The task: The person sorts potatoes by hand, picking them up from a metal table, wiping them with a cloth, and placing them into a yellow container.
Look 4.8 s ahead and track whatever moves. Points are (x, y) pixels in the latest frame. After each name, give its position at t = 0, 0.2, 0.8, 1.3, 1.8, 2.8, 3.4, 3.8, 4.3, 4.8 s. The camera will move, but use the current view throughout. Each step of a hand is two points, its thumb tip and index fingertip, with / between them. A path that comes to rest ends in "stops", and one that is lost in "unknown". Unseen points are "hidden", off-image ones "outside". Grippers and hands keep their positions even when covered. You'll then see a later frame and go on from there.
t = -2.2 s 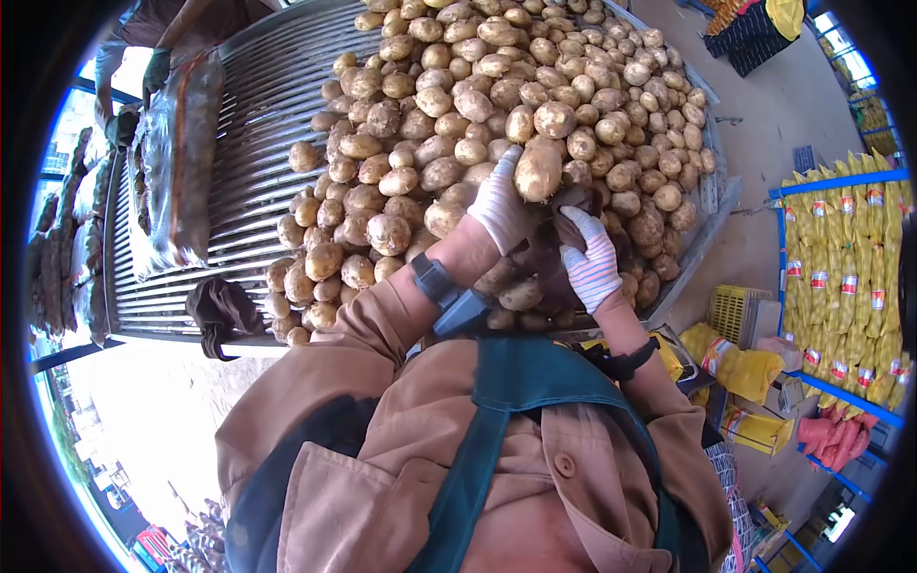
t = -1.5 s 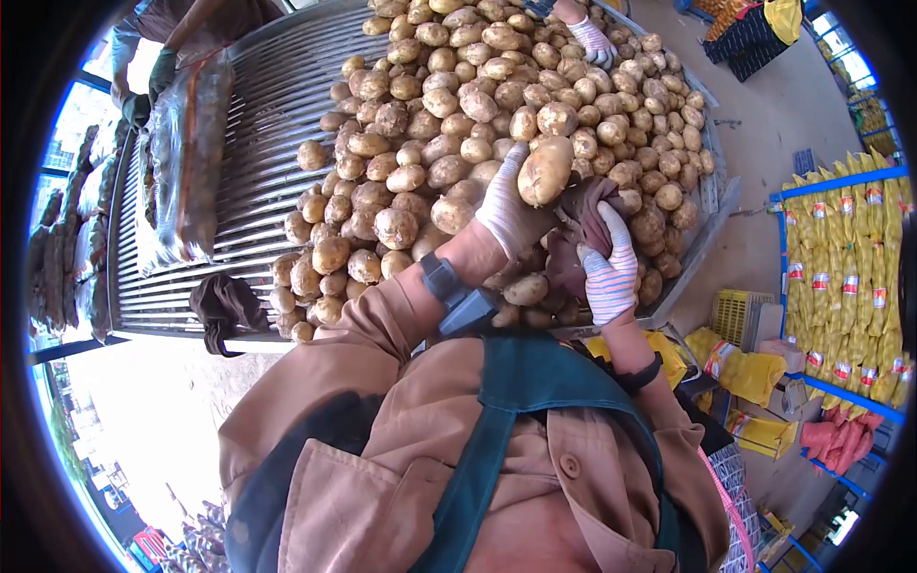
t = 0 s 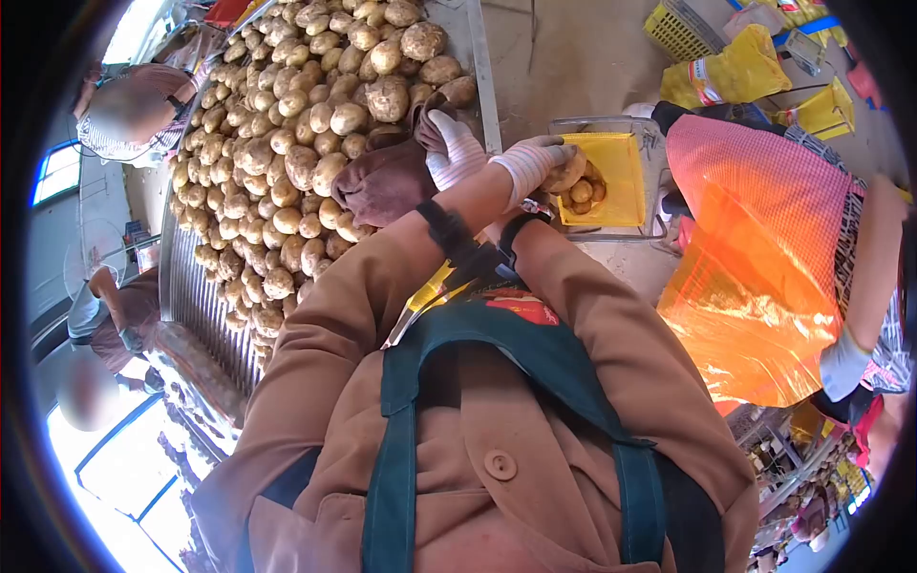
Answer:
brown wiping cloth: (390, 178) (383, 180) (396, 179) (411, 180) (393, 182) (312, 217) (288, 224) (280, 223) (244, 220) (248, 238)
small round potato: hidden hidden hidden (253, 126) (231, 125) (299, 239) (261, 229) (240, 227) (259, 240) (243, 239)
left hand: (576, 145)/(572, 146) (568, 145)/(572, 163) (299, 144)/(290, 124) (262, 126)/(241, 106) (202, 135)/(230, 107) (252, 243)/(283, 199) (236, 218)/(252, 203) (222, 231)/(235, 213) (242, 236)/(264, 222) (219, 246)/(248, 215)
right hand: (426, 149)/(432, 111) (431, 153)/(430, 115) (444, 153)/(427, 112) (442, 144)/(437, 111) (431, 149)/(421, 112) (339, 223)/(285, 182) (279, 191)/(236, 176) (279, 214)/(253, 189) (250, 218)/(224, 205) (253, 228)/(230, 227)

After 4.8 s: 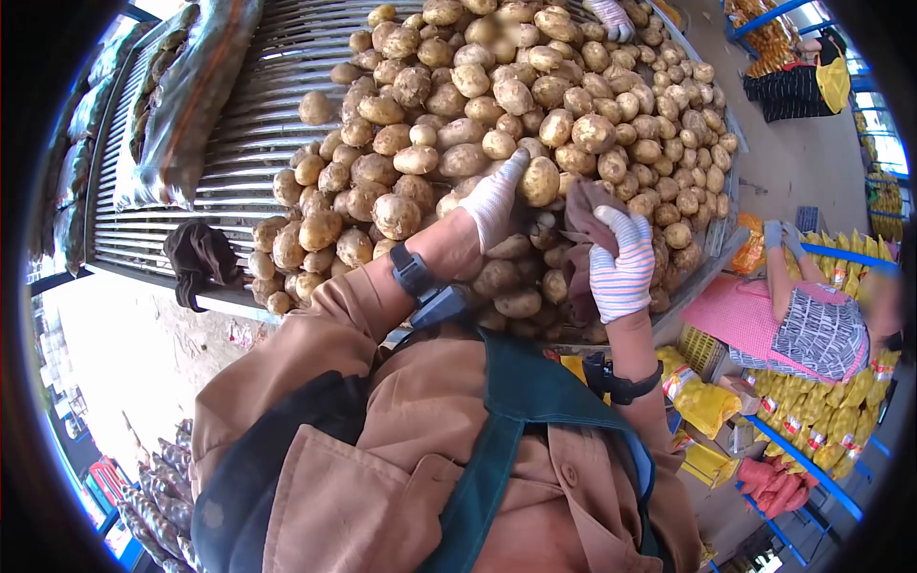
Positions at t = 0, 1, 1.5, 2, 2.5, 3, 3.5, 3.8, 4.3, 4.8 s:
brown wiping cloth: (585, 236) (601, 294) (631, 307) (628, 311) (633, 282) (616, 289) (636, 284) (637, 285) (636, 281) (617, 275)
small round potato: (540, 180) (664, 381) hidden hidden hidden hidden hidden hidden hidden hidden
plump yellow potato: (599, 243) (599, 243) (599, 243) (620, 257) (612, 258) (628, 223) (633, 237) (622, 245) (619, 244) (613, 237)
left hand: (528, 144)/(565, 176) (683, 373)/(672, 372) (634, 258)/(632, 233) (633, 263)/(626, 224) (630, 234)/(632, 236) (652, 205)/(641, 212) (653, 233)/(661, 229) (645, 227)/(650, 233) (644, 225)/(636, 216) (634, 213)/(650, 236)
right hand: (597, 242)/(598, 209) (553, 344)/(559, 324) (672, 318)/(688, 312) (672, 312)/(691, 305) (642, 276)/(654, 247) (642, 271)/(652, 247) (657, 266)/(677, 248) (647, 267)/(670, 233) (642, 271)/(662, 239) (617, 294)/(612, 275)

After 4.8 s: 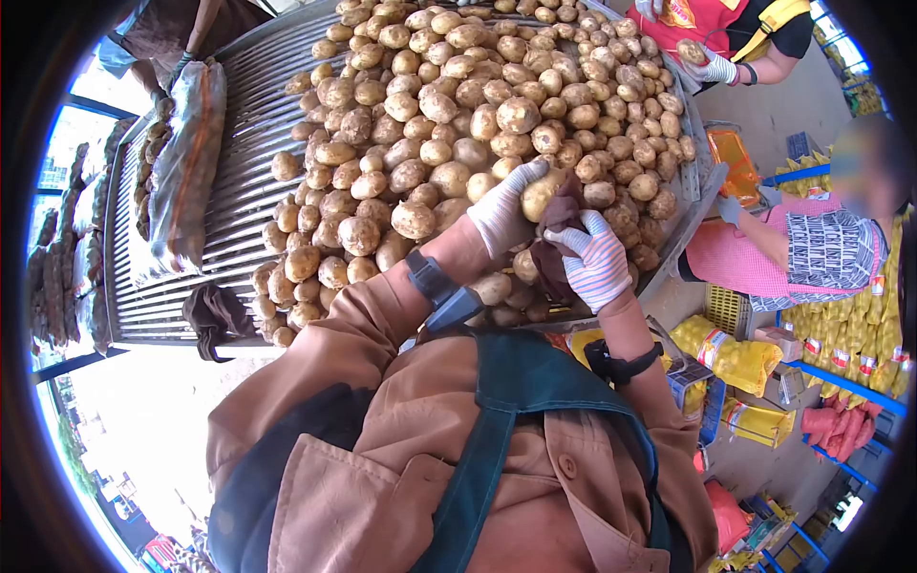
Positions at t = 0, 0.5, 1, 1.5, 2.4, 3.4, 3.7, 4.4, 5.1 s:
brown wiping cloth: (557, 229) (556, 203) (570, 233) (573, 239) (551, 237) (556, 229) (567, 235) (556, 234) (586, 254)
plump yellow potato: (543, 195) (538, 200) (544, 198) (535, 183) (533, 181) (535, 176) (527, 179) (509, 175) (650, 335)
left hand: (543, 162)/(577, 181) (544, 155)/(562, 172) (545, 158)/(566, 167) (519, 146)/(551, 163) (533, 155)/(548, 165) (516, 140)/(559, 168) (512, 142)/(549, 180) (491, 137)/(553, 164) (670, 312)/(670, 320)
right hand: (566, 248)/(550, 230) (558, 241)/(542, 203) (579, 209)/(575, 178) (583, 209)/(586, 177) (562, 226)/(552, 190) (567, 218)/(567, 202) (595, 206)/(591, 179) (582, 239)/(581, 212) (591, 281)/(609, 262)

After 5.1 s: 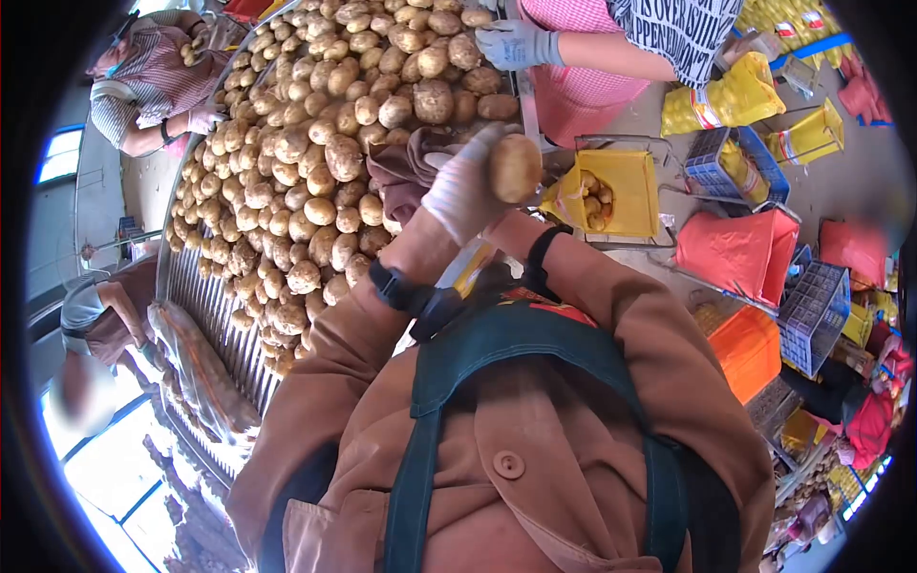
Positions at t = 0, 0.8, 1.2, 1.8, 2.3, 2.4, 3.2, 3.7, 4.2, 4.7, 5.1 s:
brown wiping cloth: (407, 169) (421, 177) (429, 176) (343, 160) (375, 183) (350, 184) (294, 206) (302, 200) (356, 207) (300, 198) (275, 182)
mottled oblong potato: (344, 156) (344, 156) (329, 160) (319, 178) (308, 208) (314, 203) (298, 189) (315, 194) (311, 204) (290, 184) (287, 190)
left hand: (496, 130)/(521, 132) (296, 162)/(302, 153) (353, 167)/(320, 140) (270, 187)/(298, 161) (262, 207)/(279, 186) (274, 205)/(290, 186) (262, 202)/(287, 184) (274, 192)/(298, 176) (258, 205)/(299, 177) (257, 191)/(285, 171) (244, 191)/(272, 166)
right hand: (438, 180)/(435, 151) (452, 173)/(443, 145) (456, 168)/(447, 138) (355, 149)/(340, 107) (354, 151)/(326, 139) (334, 144)/(304, 133) (324, 234)/(305, 235) (317, 212)/(288, 196) (342, 185)/(312, 169) (330, 225)/(298, 220) (296, 187)/(253, 178)

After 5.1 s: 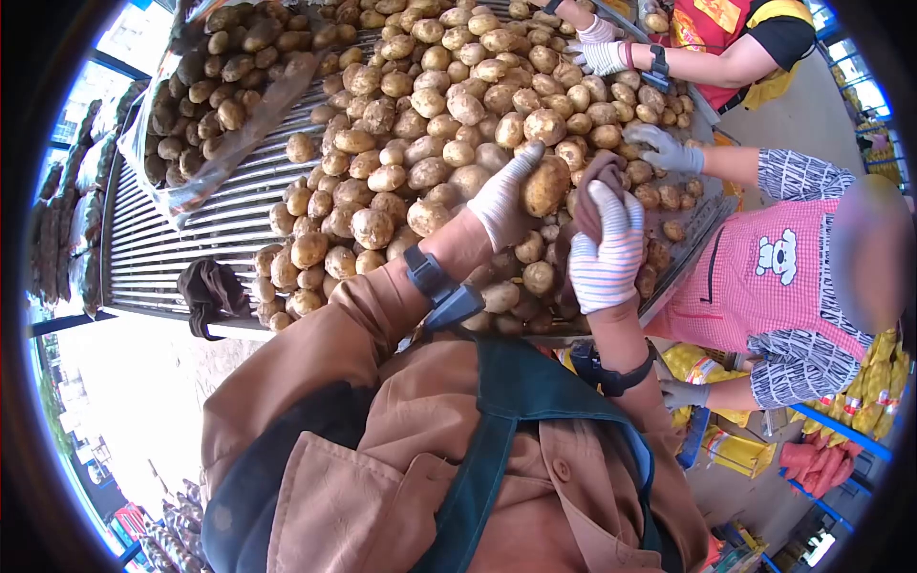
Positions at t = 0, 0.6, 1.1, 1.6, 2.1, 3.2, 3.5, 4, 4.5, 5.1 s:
brown wiping cloth: (590, 208) (567, 218) (574, 242) (582, 239) (565, 239) (587, 242) (591, 271) (599, 289) (613, 293) (602, 277)
mottled oblong potato: (546, 186) (547, 188) (542, 186) (546, 201) (538, 192) (535, 202) (532, 211) (569, 246) (637, 292) (659, 395)
left hand: (540, 146)/(570, 163) (529, 154)/(558, 163) (528, 148)/(560, 172) (544, 165)/(569, 188) (525, 158)/(549, 188) (532, 173)/(562, 190) (530, 186)/(560, 207) (580, 220)/(611, 236) (644, 258)/(661, 282) (685, 376)/(665, 364)
right hand: (588, 227)/(590, 182) (544, 256)/(559, 198) (581, 241)/(595, 198) (597, 216)/(610, 179) (576, 247)/(563, 218) (592, 248)/(598, 213) (626, 280)/(632, 243) (627, 318)/(647, 297) (627, 305)/(646, 290) (624, 300)/(644, 286)

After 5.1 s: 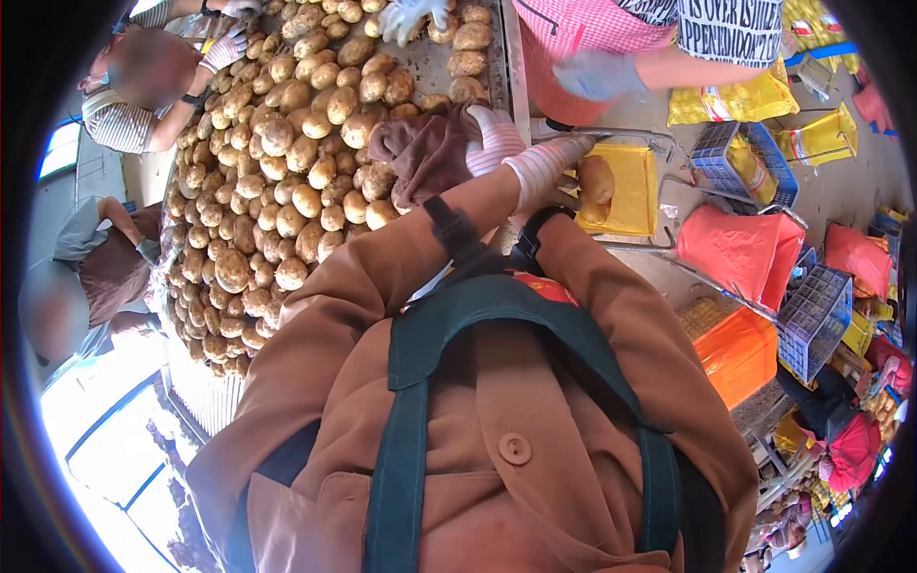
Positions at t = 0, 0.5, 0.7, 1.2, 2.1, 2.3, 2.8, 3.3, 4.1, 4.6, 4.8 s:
brown wiping cloth: (426, 152) (436, 152) (428, 157) (436, 154) (263, 183) (283, 201) (312, 184) (281, 172) (352, 187) (323, 195) (292, 186)
smooth yellow potato: hidden hidden hidden (330, 90) hidden hidden hidden hidden (273, 170) (289, 167) (291, 163)
left hand: (585, 133)/(572, 142) (381, 161)/(391, 146) (325, 166)/(317, 151) (353, 106)/(339, 82) (310, 174)/(289, 172) (293, 171)/(308, 156) (283, 167)/(310, 147) (286, 154)/(305, 138) (250, 166)/(279, 146) (252, 168)/(279, 145) (268, 161)/(298, 158)
right hand: (473, 139)/(474, 107) (475, 138)/(468, 107) (476, 138)/(464, 107) (479, 139)/(469, 107) (306, 216)/(272, 213) (306, 186)/(267, 179) (340, 206)/(313, 195) (309, 185)/(272, 179) (353, 170)/(329, 152) (316, 191)/(295, 147) (319, 227)/(283, 211)

